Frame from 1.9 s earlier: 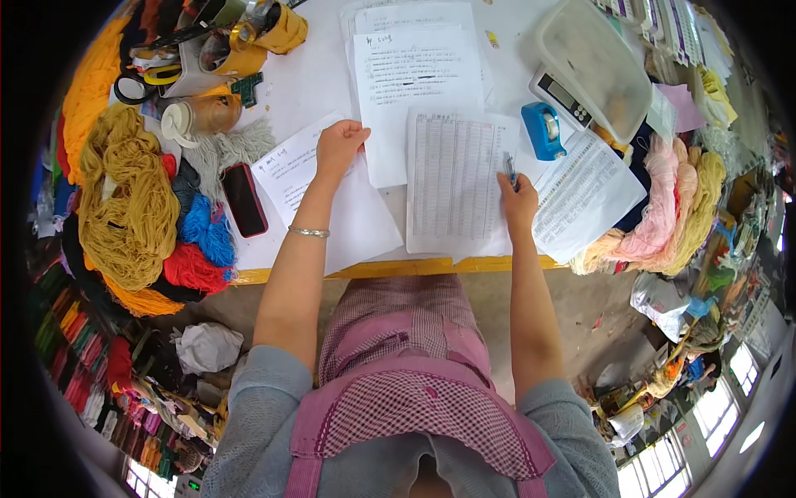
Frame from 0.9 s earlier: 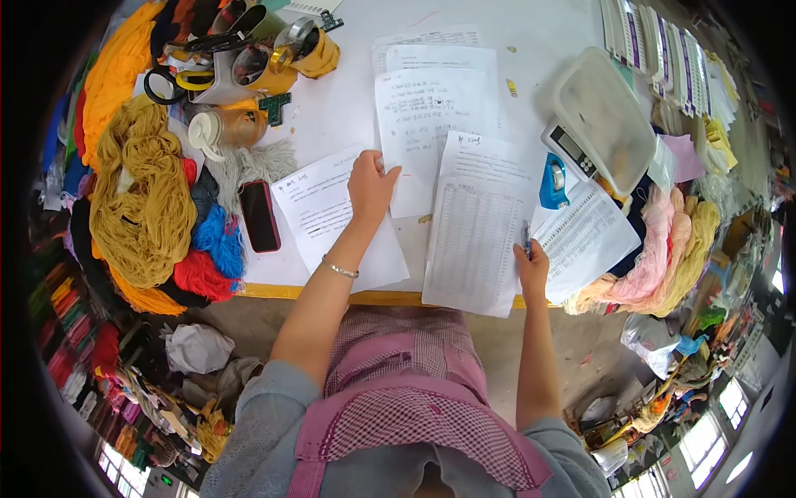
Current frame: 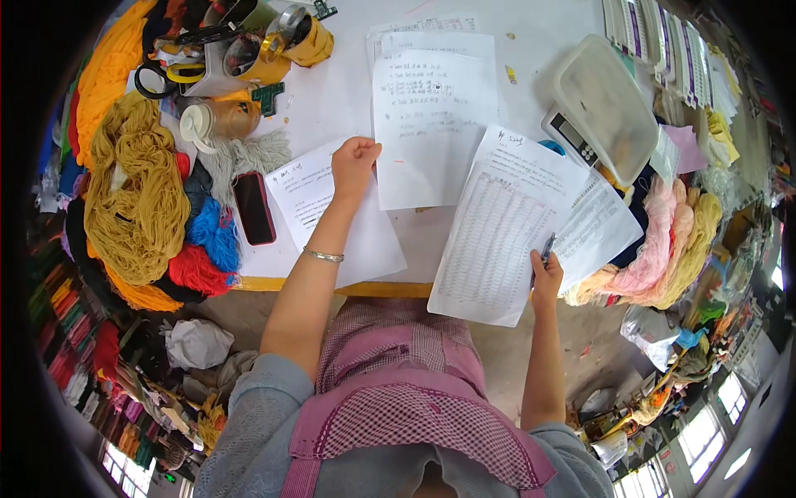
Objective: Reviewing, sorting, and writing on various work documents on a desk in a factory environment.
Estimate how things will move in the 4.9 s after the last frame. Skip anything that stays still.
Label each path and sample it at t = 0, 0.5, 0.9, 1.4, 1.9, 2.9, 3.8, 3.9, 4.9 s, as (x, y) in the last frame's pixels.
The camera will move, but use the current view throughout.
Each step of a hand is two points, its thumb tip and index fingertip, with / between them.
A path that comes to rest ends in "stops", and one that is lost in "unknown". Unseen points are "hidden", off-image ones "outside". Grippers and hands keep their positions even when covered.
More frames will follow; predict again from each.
blue and silver pen: (546, 251) (540, 248) (539, 247) (531, 243) (521, 237) (535, 205) (389, 215) (391, 217) hidden
sheet with printed table: (495, 244) (485, 247) (483, 246) (474, 242) (461, 241) (468, 206) (483, 199) stops
text sheet with two blacked-out words: (529, 164) (512, 163) (507, 165) (489, 163) (475, 159) (477, 121) stops
stack of handwritten and printed sheets: (430, 122) (434, 127) (433, 128) (428, 124) (427, 119) (414, 105) stops
set of text pages with handwritten heading: (327, 214) (327, 214) (327, 214) (327, 214) (327, 214) (335, 214) (323, 212) (324, 213) (379, 262)
left hand: (379, 146)/(377, 147) (385, 148)/(383, 150) (385, 151)/(383, 151) (380, 153)/(378, 154) (370, 151)/(368, 152) (310, 225)/(296, 225) (304, 227)/(297, 226) (305, 227)/(298, 226) (330, 287)/(331, 279)
right hand: (534, 251)/(532, 250) (528, 252)/(524, 252) (526, 253)/(523, 250) (517, 248)/(516, 253) (507, 241)/(515, 255) (514, 210)/(535, 196) (375, 221)/(390, 222) (379, 223)/(393, 224) (424, 237)/(424, 227)

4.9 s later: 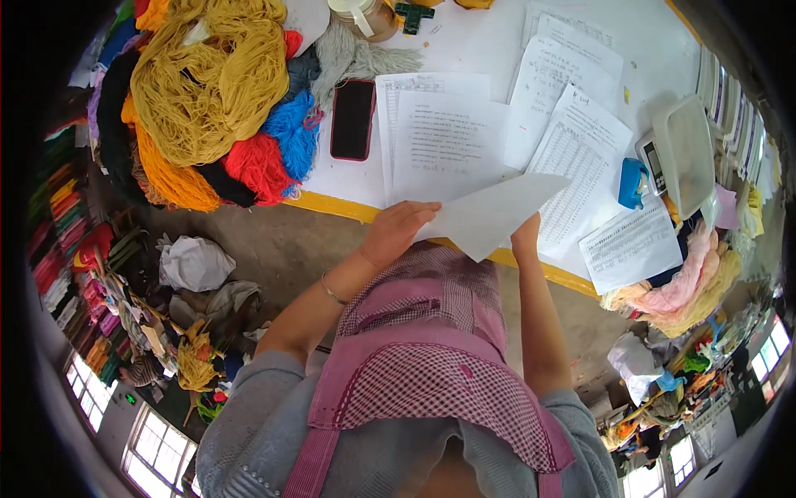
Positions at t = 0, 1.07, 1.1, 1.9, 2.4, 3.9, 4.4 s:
blue and silver pen: hidden (506, 165) (503, 160) (540, 146) (507, 150) (405, 79) (403, 82)
set of text pages with handwritten heading: (488, 212) (448, 149) (443, 147) (453, 146) (434, 142) stops
left hand: (424, 223)/(432, 214) (407, 148)/(385, 130) (408, 143)/(386, 127) (425, 155)/(426, 130) (390, 90)/(391, 79) (414, 91)/(412, 90) (418, 96)/(418, 93)
right hand: (509, 205)/(510, 196) (491, 175)/(501, 185) (490, 172)/(500, 181) (514, 153)/(515, 139) (498, 151)/(505, 158) (434, 81)/(425, 70) (435, 82)/(426, 72)

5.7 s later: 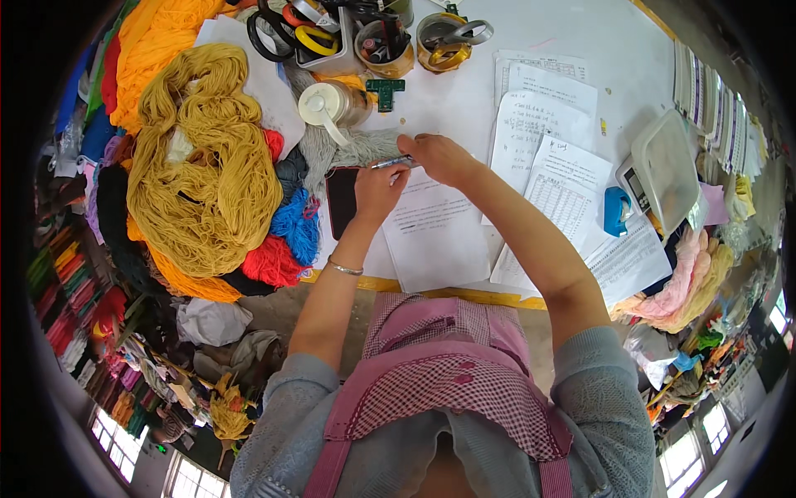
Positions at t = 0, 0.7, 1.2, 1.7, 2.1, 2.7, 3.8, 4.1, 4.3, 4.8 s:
blue and silver pen: (393, 162) (399, 153) (409, 147) (414, 147) (412, 151) (410, 154) (575, 238) (573, 231) (574, 230) (587, 208)
sheet with printed table: (557, 215) (557, 215) (557, 215) (557, 215) (557, 215) (557, 215) (537, 233) (530, 225) (536, 221) (548, 195)
text sheet with two blacked-out words: (573, 163) (573, 163) (573, 163) (573, 163) (573, 163) (573, 163) (563, 161) (564, 155) (560, 147) (591, 138)
stack of handwritten and printed sheets: (532, 129) (532, 129) (532, 129) (532, 129) (532, 129) (532, 129) (532, 129) (535, 135) (537, 129) (565, 114)
set of text pages with handwritten heading: (434, 224) (438, 223) (437, 222) (444, 223) (443, 222) (440, 222) (387, 189) stops
left hand: (407, 173)/(406, 168) (410, 171)/(408, 165) (406, 168)/(404, 164) (412, 173)/(409, 169) (413, 171)/(409, 167) (410, 171)/(408, 165) (471, 172)/(471, 153) (497, 156)/(484, 138) (499, 155)/(494, 147) (528, 154)/(530, 151)
right hand: (418, 157)/(410, 149) (417, 158)/(418, 154) (410, 158)/(427, 160) (424, 159)/(431, 156) (422, 161)/(427, 156) (419, 162)/(426, 161) (562, 243)/(585, 240) (556, 241)/(579, 240) (566, 234)/(577, 241) (579, 211)/(589, 219)

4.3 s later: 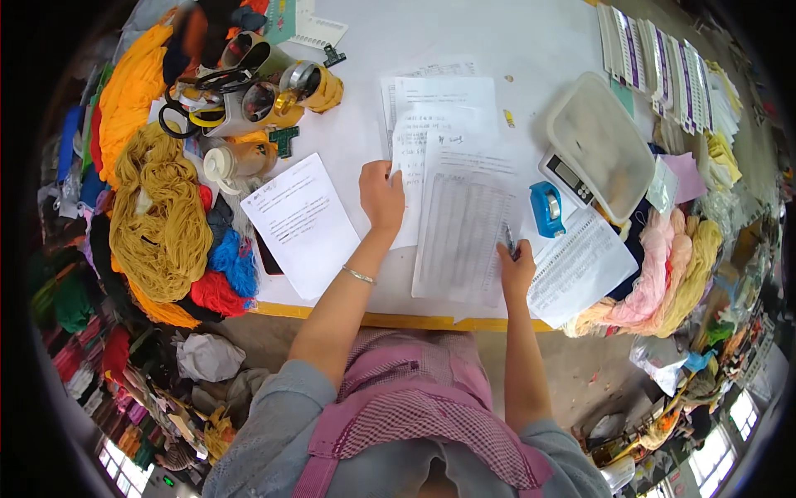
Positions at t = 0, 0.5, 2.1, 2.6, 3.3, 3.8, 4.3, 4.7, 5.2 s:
blue and silver pen: (509, 240) (518, 214) hidden hidden (483, 194) (489, 201) (490, 187) (488, 154) (492, 163)
sheet with printed table: (466, 238) (474, 207) (477, 264) (443, 269) (428, 236) (429, 239) (428, 181) (423, 169) (429, 164)
text sheet with two blacked-out words: (473, 154) (507, 135) hidden hidden hidden hidden hidden hidden hidden
stack of handwritten and printed sheets: (419, 139) (451, 116) (492, 208) (450, 212) (418, 188) (424, 201) (431, 137) hidden hidden
left hand: (400, 176)/(392, 169) (422, 168)/(421, 164) (361, 242)/(395, 218) (361, 202)/(366, 190) (353, 188)/(341, 177) (360, 194)/(348, 176) (370, 168)/(363, 154) (371, 156)/(360, 140) (384, 174)/(373, 155)
right hand: (500, 246)/(515, 252) (509, 218)/(523, 225) (528, 175)/(510, 147) (507, 203)/(500, 186) (458, 208)/(458, 191) (456, 205)/(456, 189) (462, 179)/(471, 178) (467, 166)/(485, 156) (473, 178)/(496, 160)

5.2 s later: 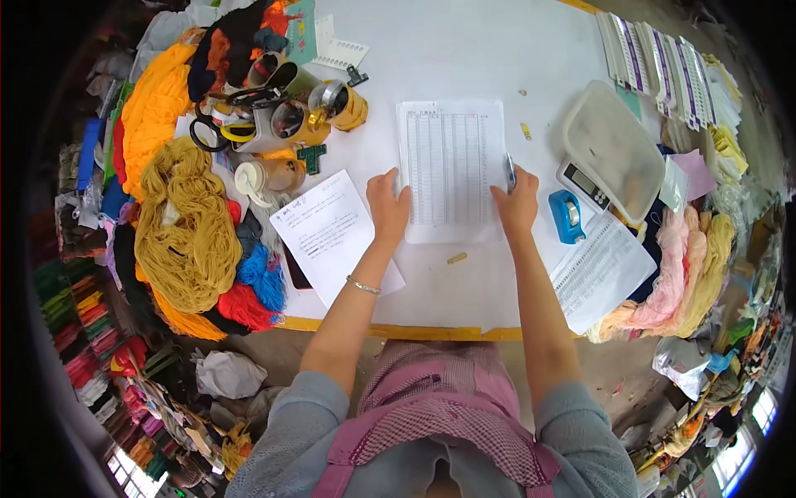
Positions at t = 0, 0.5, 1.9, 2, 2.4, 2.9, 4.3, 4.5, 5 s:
blue and silver pen: (510, 173) (500, 191) (519, 212) (520, 215) (512, 222) (527, 226) (576, 97) (522, 67) (521, 65)
sheet with printed table: (453, 174) (450, 172) (449, 179) (449, 183) (456, 179) (473, 182) (492, 64) (452, 68) (453, 70)
text sheet with two blacked-out words: hidden hidden (449, 110) (444, 110) (457, 168) stops
left hand: (407, 188)/(396, 171) (412, 200)/(398, 178) (401, 206)/(402, 204) (401, 208)/(404, 207) (398, 204)/(393, 191) (404, 191)/(398, 171) (411, 184)/(404, 158) (409, 185)/(403, 159) unknown
right hand: (493, 189)/(513, 171) (484, 206)/(504, 192) (505, 213)/(509, 225) (506, 218)/(507, 232) (498, 227)/(502, 236) (513, 231)/(515, 237) (563, 89)/(565, 88) (505, 69)/(510, 73) (506, 75)/(521, 73)

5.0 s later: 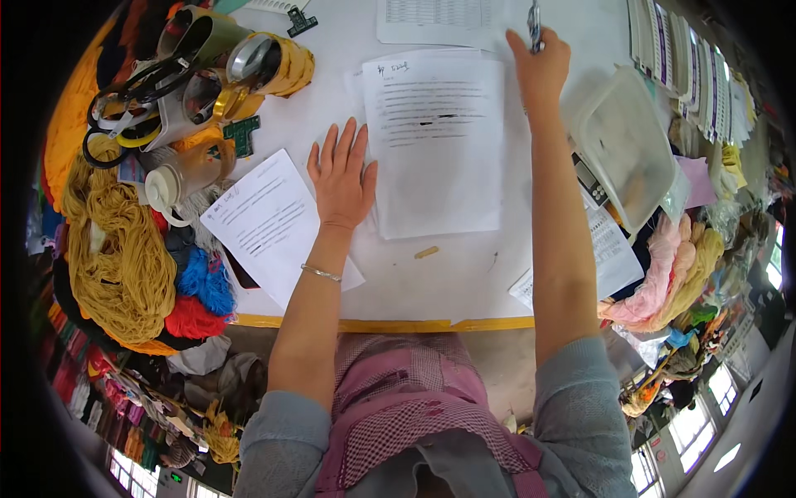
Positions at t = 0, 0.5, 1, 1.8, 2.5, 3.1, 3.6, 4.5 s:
blue and silver pen: (535, 25) (504, 157) (500, 159) (453, 149) (474, 150) (492, 153) (485, 157) (481, 167)
right hand: (512, 34)/(532, 34) (476, 167)/(507, 163) (475, 172)/(499, 178) (460, 149)/(463, 120) (473, 148)/(498, 124) (475, 157)/(503, 158) (473, 160)/(500, 157) (480, 165)/(503, 141)

